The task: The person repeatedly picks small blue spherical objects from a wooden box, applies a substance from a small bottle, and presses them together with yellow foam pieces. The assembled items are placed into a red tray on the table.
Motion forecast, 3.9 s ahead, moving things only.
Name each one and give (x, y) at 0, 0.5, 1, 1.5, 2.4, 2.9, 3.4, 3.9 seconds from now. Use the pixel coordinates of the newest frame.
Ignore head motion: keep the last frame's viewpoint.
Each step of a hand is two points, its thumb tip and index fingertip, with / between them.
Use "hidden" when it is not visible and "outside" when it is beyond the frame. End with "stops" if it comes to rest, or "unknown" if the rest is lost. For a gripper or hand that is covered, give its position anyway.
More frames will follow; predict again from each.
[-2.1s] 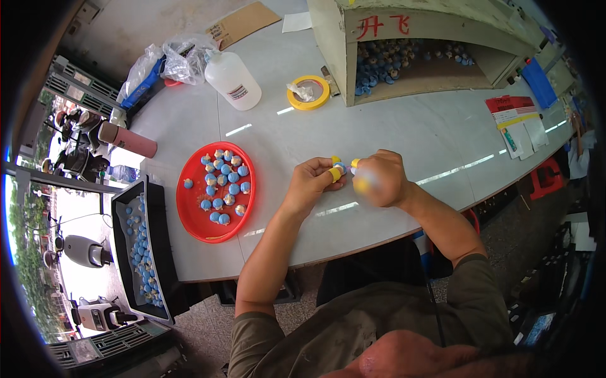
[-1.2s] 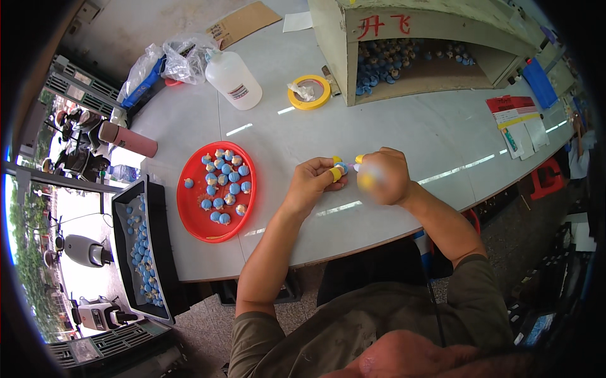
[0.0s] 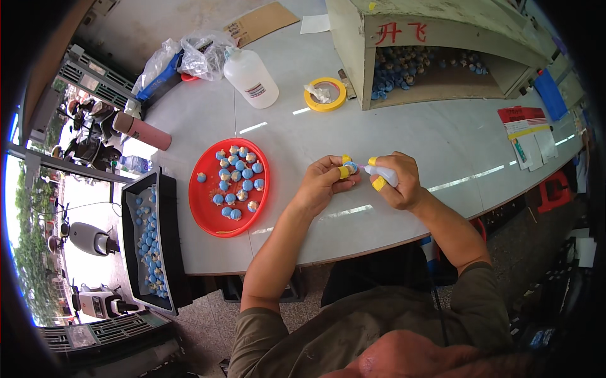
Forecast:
small translucent glue bottle: (383, 174) (380, 176) (379, 176) (427, 144) (488, 148) stops
small blue rounded cap: hidden hidden hidden hidden hidden (383, 101) (353, 155) (358, 152)
right hand: (374, 178)/(376, 165) (372, 180)/(374, 167) (372, 179)/(372, 166) (420, 149)/(424, 134) (446, 138)/(450, 131) (388, 103)/(387, 95) (361, 159)/(359, 150) (362, 159)/(361, 146)

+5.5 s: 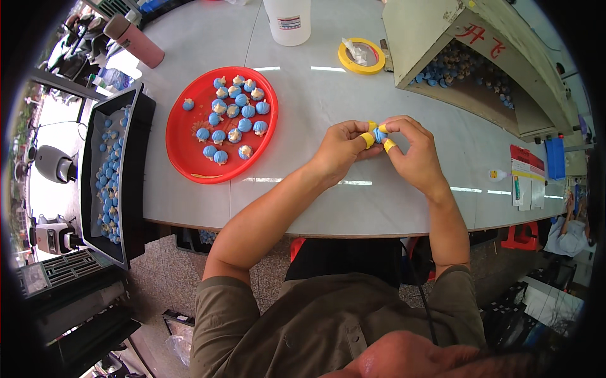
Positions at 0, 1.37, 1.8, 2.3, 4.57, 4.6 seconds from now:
left hand: (371, 136)/(376, 129) (365, 133)/(368, 139) (369, 134)/(371, 139) (370, 135)/(372, 141) (370, 137)/(373, 130) (370, 137)/(373, 130)
right hand: (392, 141)/(390, 128) (376, 127)/(378, 144) (379, 133)/(379, 144) (379, 134)/(378, 145) (385, 139)/(384, 135) (385, 139)/(384, 135)

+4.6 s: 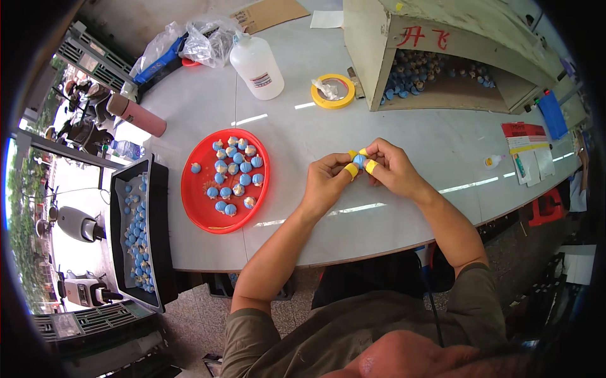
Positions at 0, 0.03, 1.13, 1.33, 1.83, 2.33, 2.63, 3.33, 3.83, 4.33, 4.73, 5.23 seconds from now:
blue and beige toy head: (359, 164) (360, 164) (362, 162) (361, 163) (366, 171) (369, 181) (369, 185) (369, 183) (369, 181) (366, 179) (365, 176) (365, 174)
small blue rounded cap: (360, 161) (361, 161) (362, 159) (361, 161) (367, 170) (370, 180) (369, 184) (370, 182) (369, 180) (367, 178) (366, 175) (365, 173)
left hand: (354, 165)/(356, 158) (354, 166)/(357, 158) (363, 169)/(360, 154) (363, 172)/(359, 153) (365, 181)/(367, 163) (366, 193)/(376, 176) (365, 197)/(377, 180) (366, 197)/(375, 177) (365, 196)/(369, 175) (364, 193)/(368, 172) (365, 190)/(364, 169) (367, 184)/(361, 167)
right hand: (368, 163)/(366, 160) (368, 163)/(366, 160) (368, 162)/(370, 159) (369, 162)/(370, 161) (379, 151)/(381, 159) (385, 168)/(386, 161) (384, 183)/(380, 180) (382, 179)/(384, 172) (379, 180)/(376, 160) (379, 179)/(374, 156) (373, 180)/(368, 156) (384, 166)/(375, 150)

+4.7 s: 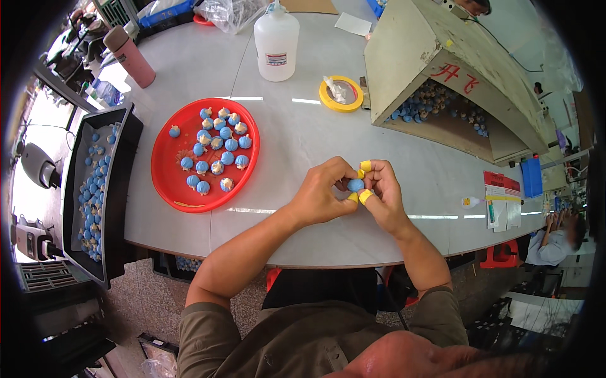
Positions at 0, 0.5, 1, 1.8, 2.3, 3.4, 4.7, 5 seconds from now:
blue and beige toy head: (355, 186) (356, 184) (357, 174) (354, 180) (353, 179) (354, 176) (362, 198) (367, 189)
small blue rounded cap: (356, 185) (356, 183) (358, 173) (354, 178) (353, 177) (355, 176) (363, 197) (368, 188)
left hand: (351, 200)/(355, 179) (355, 195)/(354, 176) (355, 182)/(356, 169) (350, 184)/(352, 177) (348, 183)/(350, 176) (347, 170)/(354, 167) (357, 177)/(366, 187) (359, 189)/(368, 179)
right hand: (362, 192)/(363, 168) (375, 181)/(372, 163) (368, 174)/(364, 167) (361, 181)/(364, 179) (361, 181)/(362, 177) (357, 186)/(366, 173) (350, 200)/(372, 188) (355, 193)/(375, 179)

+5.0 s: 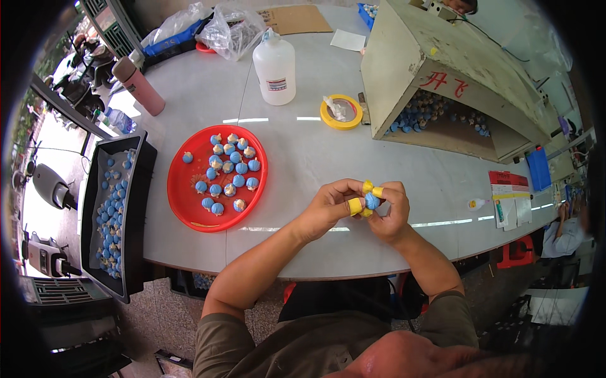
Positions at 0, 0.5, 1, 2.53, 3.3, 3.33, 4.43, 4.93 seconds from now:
small translucent glue bottle: (476, 203) (476, 203) (476, 203) (476, 203) (476, 203) (476, 203) (476, 203) (451, 183)
blue and beige toy head: (371, 201) (364, 195) (355, 186) (186, 197) (207, 216) stops
small blue rounded cap: (372, 200) (364, 194) (356, 185) (185, 196) (207, 215) stops
left hand: (362, 202)/(371, 192) (357, 200)/(361, 184) (354, 195)/(354, 176) (188, 200)/(168, 190) (341, 177)/(340, 166) (341, 177)/(339, 165) (350, 191)/(351, 184) (354, 197)/(355, 188)
right hand: (359, 206)/(377, 192) (359, 202)/(370, 186) (362, 198)/(370, 174) (367, 175)/(371, 157) (409, 129)/(412, 118) (412, 128)/(415, 117) (407, 205)/(426, 187) (445, 185)/(452, 180)

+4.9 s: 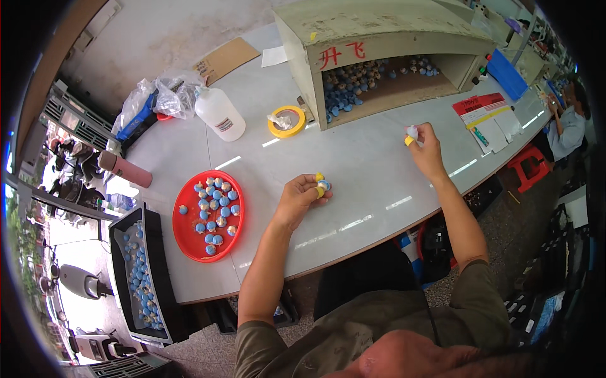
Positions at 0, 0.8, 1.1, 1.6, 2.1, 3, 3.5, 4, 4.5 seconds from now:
small translucent glue bottle: (413, 134) (356, 187) (353, 188) (351, 192) (350, 193) (350, 193) (351, 192) (364, 167) (450, 134)
left hand: (322, 188)/(322, 180) (330, 194)/(331, 186) (330, 194)/(332, 187) (326, 188)/(327, 183) (326, 188)/(326, 182) (324, 188)/(325, 182) (325, 190)/(326, 183) (315, 186)/(320, 178) (321, 186)/(321, 176)
right hand: (407, 139)/(412, 132) (348, 191)/(348, 180) (345, 191)/(346, 181) (345, 194)/(343, 184) (344, 196)/(342, 184) (344, 196)/(343, 185) (345, 193)/(344, 182) (360, 171)/(362, 155) (442, 137)/(448, 130)

